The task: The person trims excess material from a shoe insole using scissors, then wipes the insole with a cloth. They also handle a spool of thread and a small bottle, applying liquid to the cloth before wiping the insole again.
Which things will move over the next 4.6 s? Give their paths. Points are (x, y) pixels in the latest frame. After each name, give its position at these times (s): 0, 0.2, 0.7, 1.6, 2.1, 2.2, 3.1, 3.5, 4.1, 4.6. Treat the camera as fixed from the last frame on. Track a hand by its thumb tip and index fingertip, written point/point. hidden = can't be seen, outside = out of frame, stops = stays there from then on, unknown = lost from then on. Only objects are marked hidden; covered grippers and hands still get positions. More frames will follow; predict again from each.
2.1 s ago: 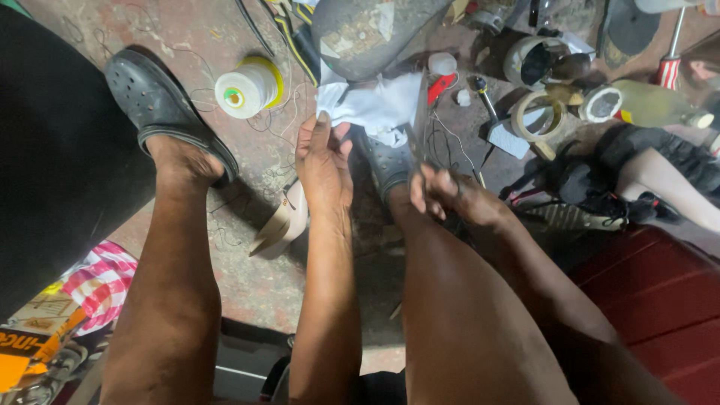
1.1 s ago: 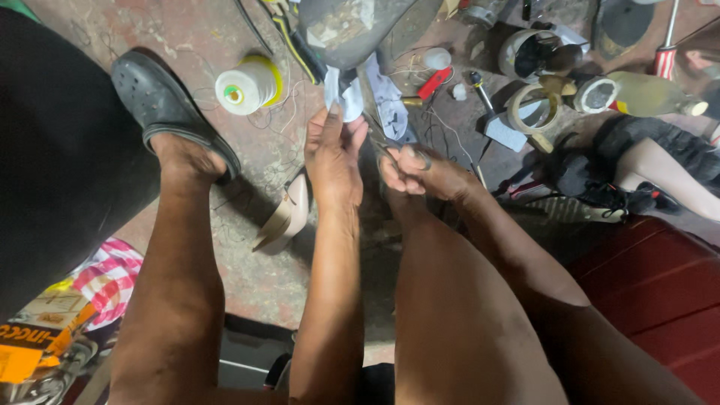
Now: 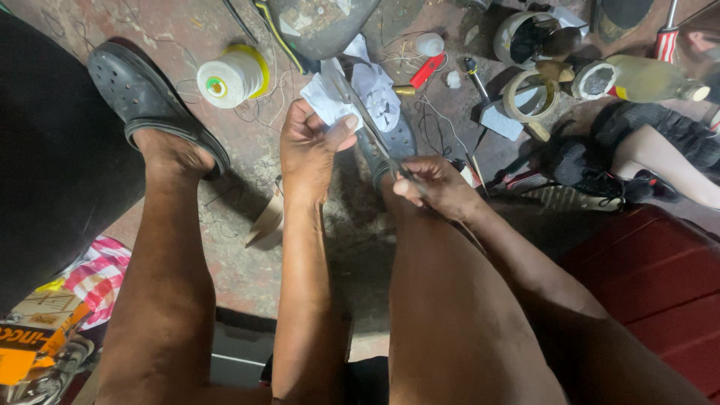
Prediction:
metal scissors: (372, 134) (379, 138) (381, 137) (388, 143) (380, 139) (380, 140) (408, 142) (402, 154) (408, 165) (368, 129)
large white rag: (360, 92) (360, 92) (363, 93) (366, 95) (362, 99) (363, 100) (356, 94) (356, 93) (383, 80) (372, 87)
left hand: (352, 118)/(332, 100) (357, 126)/(337, 103) (355, 118)/(338, 102) (368, 129)/(365, 102) (366, 132)/(359, 99) (366, 134)/(359, 99) (351, 138)/(317, 65) (336, 132)/(306, 48) (321, 128)/(284, 51) (316, 118)/(299, 76)
right hand: (395, 188)/(391, 181) (399, 185)/(400, 190) (397, 193)/(410, 194) (440, 186)/(411, 208) (415, 196)/(415, 207) (421, 201)/(415, 206) (461, 186)/(440, 209) (448, 189)/(437, 210) (449, 188)/(443, 210) (420, 146)/(406, 184)

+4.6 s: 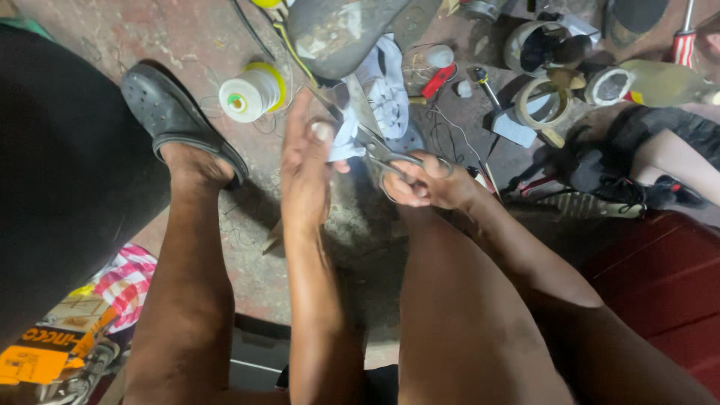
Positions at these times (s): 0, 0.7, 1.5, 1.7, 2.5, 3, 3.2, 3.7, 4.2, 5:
metal scissors: (370, 138) (370, 155) (389, 154) (363, 92) (336, 76) (318, 65) stops
large white rag: (377, 99) (377, 91) (383, 102) (359, 79) (365, 90) stops
small white cloth piece: hidden (352, 149) (346, 149) (320, 142) (319, 139) (333, 159) (332, 210) outside outside outside
left hand: (324, 129)/(308, 90) (338, 129)/(360, 119) (323, 134)/(297, 108) (321, 141)/(288, 110) (311, 129)/(320, 120) (305, 152)/(286, 110) (302, 212)/(297, 163) outside outside outside
right hand: (424, 153)/(411, 190) (407, 194)/(408, 211) (389, 187)/(397, 175) (356, 118)/(371, 113) (316, 117)/(313, 92) (380, 168)/(386, 129) (432, 203)/(420, 178) outside outside outside

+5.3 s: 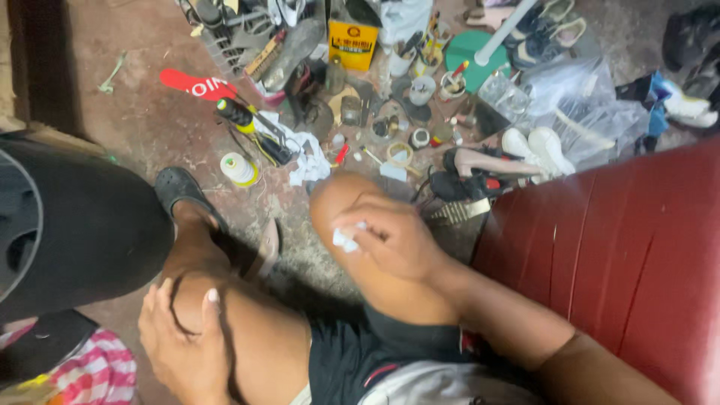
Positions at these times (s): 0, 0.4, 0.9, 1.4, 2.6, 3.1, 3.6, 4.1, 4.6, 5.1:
small white cloth piece: (347, 237) (320, 249) (363, 191) (357, 208) (331, 205) (334, 207) (352, 174) (351, 161) (355, 171) (355, 199)
beige pointed shoe with yellow underside: (266, 250) (266, 250) (266, 250) (266, 250) (266, 250) (266, 250) (266, 250) (264, 266) (227, 207) (198, 301)
left hand: (214, 294)/(169, 281) (225, 278)/(193, 271) (237, 266)/(210, 256) (232, 266)/(210, 258) (165, 354)/(150, 345) outside (209, 245)/(210, 248) (262, 285)/(259, 287) (231, 244)/(235, 237) (177, 366)/(197, 296)
right hand: (344, 234)/(334, 226) (321, 251)/(313, 245) (368, 181)/(360, 181) (358, 200)/(350, 199) (325, 194)/(311, 185) (327, 201)/(320, 183) (348, 174)/(349, 169) (345, 157)/(354, 151) (348, 172)/(352, 163) (346, 198)/(337, 184)

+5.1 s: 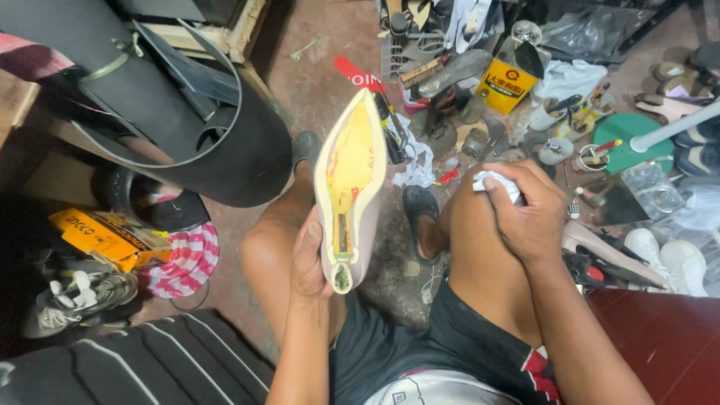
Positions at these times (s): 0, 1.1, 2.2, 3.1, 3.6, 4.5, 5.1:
small white cloth piece: (496, 185) (488, 222) hidden (470, 182) (458, 191) (469, 189) (440, 194)
beige pointed shoe with yellow underside: (350, 189) (380, 200) (356, 219) (362, 203) stops
small clear glass bottle: (475, 108) (475, 108) hidden (438, 186) (438, 193) (419, 186) (426, 179)
left hand: (312, 223)/(338, 194) (380, 207)/(379, 209) (349, 223)/(333, 218) (435, 198)/(439, 172) (440, 206)/(442, 181) (425, 199)/(422, 174) (435, 191)/(425, 168)
right hand: (490, 180)/(489, 166) (491, 209)/(485, 204) unknown

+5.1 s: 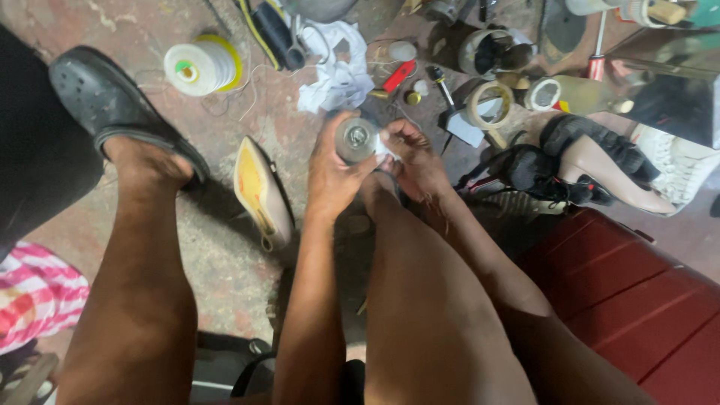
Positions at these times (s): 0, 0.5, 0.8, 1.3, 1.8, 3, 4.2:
small white cloth piece: (385, 147) (383, 134) (369, 123) (360, 133) (372, 126) (349, 127) (370, 139)
small clear glass bottle: (356, 139) (348, 136) (338, 146) (325, 154) (333, 155) (317, 157) (271, 107)
left hand: (376, 158)/(350, 113) (367, 155)/(337, 110) (348, 168)/(326, 121) (333, 180)/(315, 132) (337, 182)/(325, 135) (323, 190)/(305, 160) (298, 118)/(248, 87)
right hand: (386, 136)/(388, 136) (379, 137)/(379, 129) (371, 125)/(374, 118) (355, 143)/(359, 127) (365, 132)/(364, 127) (346, 131)/(341, 128) (373, 145)/(369, 135)

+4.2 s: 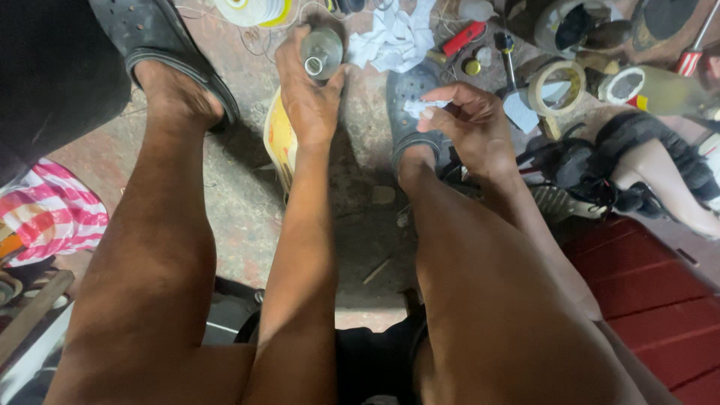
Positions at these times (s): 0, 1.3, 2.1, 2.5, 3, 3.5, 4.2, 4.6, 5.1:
small white cloth piece: (423, 107) (661, 283) hidden outside outside outside outside outside outside
beige pointed shoe with yellow underside: (280, 141) (286, 245) outside outside outside outside outside outside outside
small clear glass bottle: (321, 54) (338, 129) hidden hidden hidden hidden hidden hidden hidden
left hand: (346, 71)/(300, 26) (301, 206)/(298, 179) outside outside outside outside outside outside outside
right hand: (426, 115)/(424, 102) (669, 297)/(672, 271) unknown

